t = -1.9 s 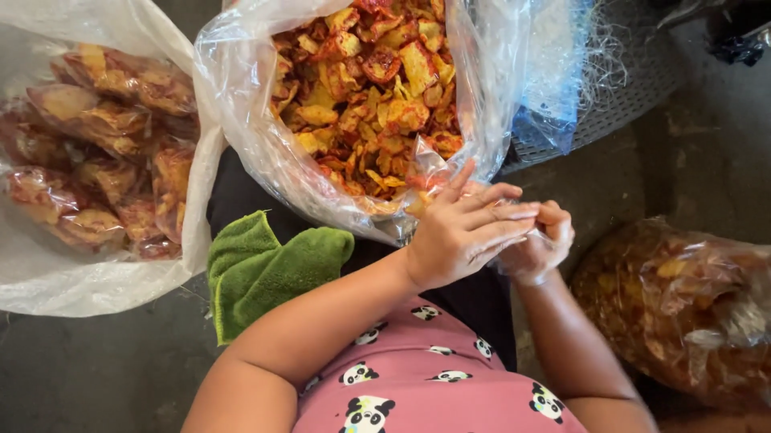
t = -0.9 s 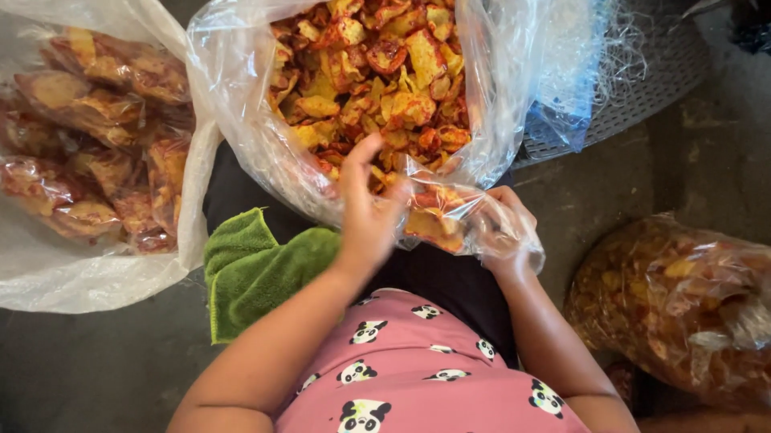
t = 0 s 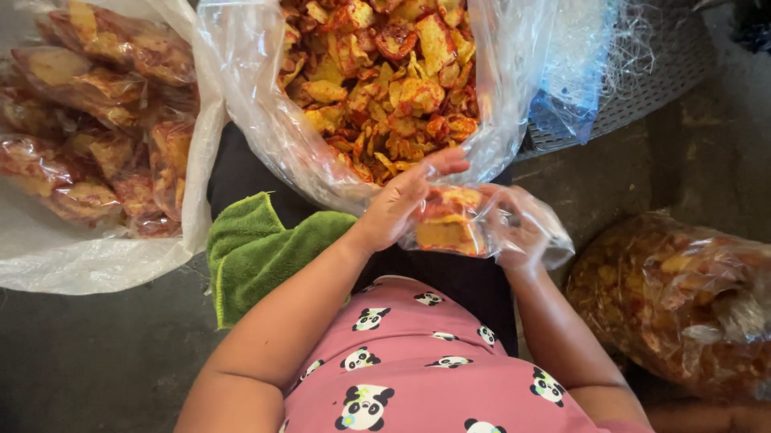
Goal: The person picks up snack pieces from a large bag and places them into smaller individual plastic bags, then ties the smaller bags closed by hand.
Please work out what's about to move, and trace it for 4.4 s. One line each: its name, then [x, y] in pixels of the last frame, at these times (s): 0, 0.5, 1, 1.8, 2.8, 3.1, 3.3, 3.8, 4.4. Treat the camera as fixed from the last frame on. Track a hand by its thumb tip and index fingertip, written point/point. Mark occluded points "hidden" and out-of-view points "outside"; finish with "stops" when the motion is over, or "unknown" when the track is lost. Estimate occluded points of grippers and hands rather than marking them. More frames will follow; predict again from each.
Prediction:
small clear plastic bag of chips: [472, 221] [453, 224] [443, 208] [439, 179] [421, 155] [407, 158] [400, 159] [420, 195] [422, 191]
left hand: [427, 185]/[460, 155] [444, 233]/[443, 175] [438, 217]/[433, 164] [404, 184]/[405, 140] [401, 157]/[393, 126] [406, 158]/[395, 137] [393, 158]/[380, 128] [419, 189]/[417, 165] [430, 190]/[414, 137]
right hand: [482, 198]/[485, 203] [453, 245]/[456, 205] [459, 219]/[453, 189] [458, 212]/[476, 173] [416, 189]/[444, 183] [411, 200]/[431, 191] [469, 233]/[466, 227] [445, 173]/[435, 141] [422, 172]/[431, 144]

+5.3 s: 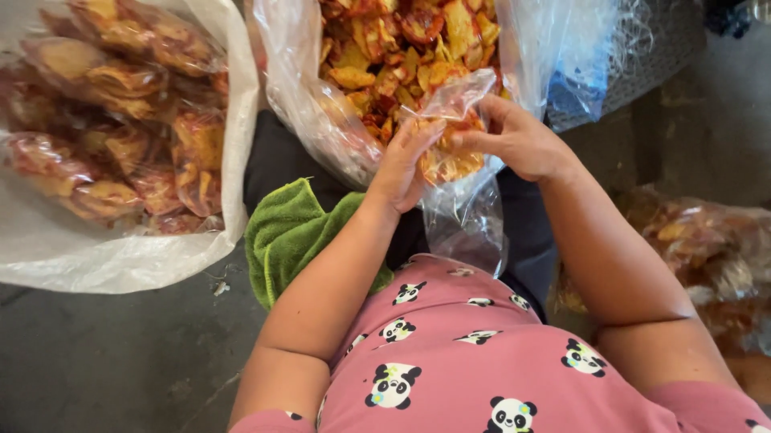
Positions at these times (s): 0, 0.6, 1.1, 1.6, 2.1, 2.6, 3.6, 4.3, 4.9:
small clear plastic bag of chips: [458, 162] [286, 45] [193, 95] [243, 112] [269, 92] [304, 73] [425, 42] [535, 71] [543, 97]
red-orange seasoned chip: hidden hidden hidden hidden hidden outside [695, 187] [571, 101] [569, 122]
left hand: [434, 126]/[435, 108] [154, 23]/outside [75, 117]/[107, 56] [116, 92]/[170, 50] [140, 75]/[188, 25] [182, 72]/[227, 27] [321, 36]/outside [405, 52]/[422, 6] [481, 50]/[479, 16]
right hand: [448, 139]/[455, 117] [526, 129]/[510, 122] [390, 125]/[373, 98] [376, 82]/[366, 62] [465, 20]/outside outside outside [641, 116]/[705, 43] [607, 140]/[626, 124]

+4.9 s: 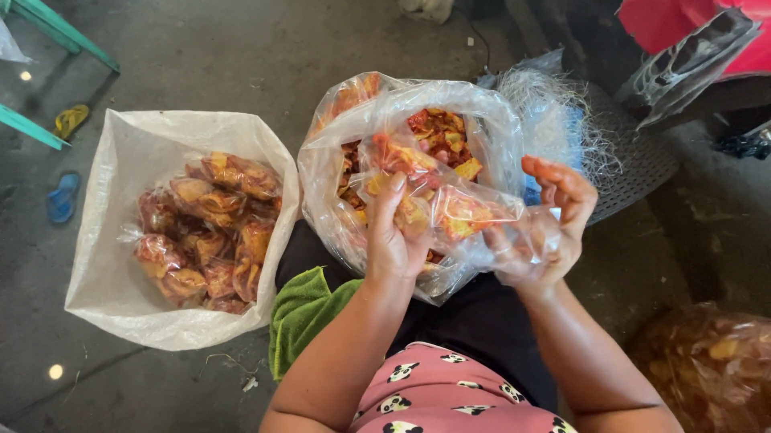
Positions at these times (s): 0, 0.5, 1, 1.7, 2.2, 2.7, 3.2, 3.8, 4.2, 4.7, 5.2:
small clear plastic bag of chips: [443, 198] [451, 200] [477, 216] [478, 229] [482, 223] [489, 195] [488, 211] [498, 192] [511, 201] [471, 232] [448, 244]
red-orange seasoned chip: [464, 213] [480, 208] [510, 242] [498, 262] [484, 233] [481, 207] [476, 226] [476, 204] hidden hidden hidden
left hand: [403, 174]/[403, 158] [436, 179]/[425, 155] [419, 158]/[452, 150] [462, 178]/[442, 182] [492, 196]/[451, 183] [528, 230]/[478, 193] [474, 184]/[453, 160] [523, 236]/[479, 187] [491, 240]/[493, 216] [477, 256]/[437, 204] [432, 240]/[413, 211]
right hand: [482, 221]/[502, 213] [482, 225]/[545, 182] [530, 230]/[537, 233] [507, 269]/[531, 267] [501, 255]/[522, 214] [497, 234]/[523, 216] [488, 249]/[534, 230] [487, 234]/[524, 220] [488, 233]/[511, 251] [456, 272]/[479, 286] [524, 273]/[537, 279]

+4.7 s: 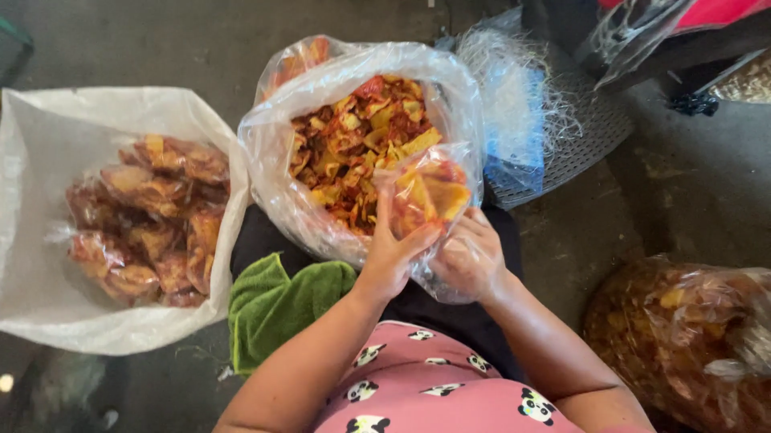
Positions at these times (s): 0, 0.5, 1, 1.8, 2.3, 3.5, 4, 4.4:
small clear plastic bag of chips: [430, 204] [408, 218] [392, 226] [364, 211] [396, 180] [196, 205] [216, 201] [205, 209]
left hand: [438, 229]/[395, 177] [393, 215]/[371, 185] [342, 190]/[365, 180] [340, 166]/[378, 170] [326, 203]/[397, 181] [202, 214]/[260, 190] [205, 198]/[255, 178] [196, 185]/[256, 174]
right hand: [415, 247]/[440, 260] [485, 244]/[498, 249] [457, 249]/[456, 269] [399, 249]/[399, 251] [417, 24]/[431, 55] [394, 131]/[410, 138] [380, 138]/[376, 137] [380, 119]/[380, 126]

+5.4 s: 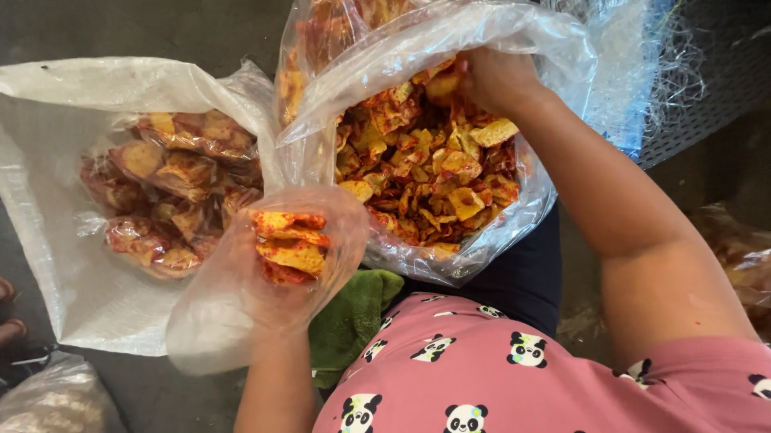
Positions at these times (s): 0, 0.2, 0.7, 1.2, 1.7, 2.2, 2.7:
small clear plastic bag of chips: [275, 262] [268, 263] [339, 230] [374, 286] [407, 282] [383, 259] [360, 266]
yellow seasoned chip: [443, 82] [435, 89] [479, 149] [390, 405] [406, 362] [370, 367] [357, 337]
left hand: [253, 249]/[274, 210] [240, 238]/[292, 204] [291, 225]/[347, 219] [318, 239]/[346, 216] [355, 233]/[381, 218] [261, 274]/[294, 202] [300, 231]/[315, 197]
right hand: [468, 69]/[466, 79] [452, 97]/[449, 90] [523, 139]/[521, 121] [452, 416]/[421, 393] [471, 384]/[437, 375] [437, 385]/[411, 372] [400, 349]/[371, 332]

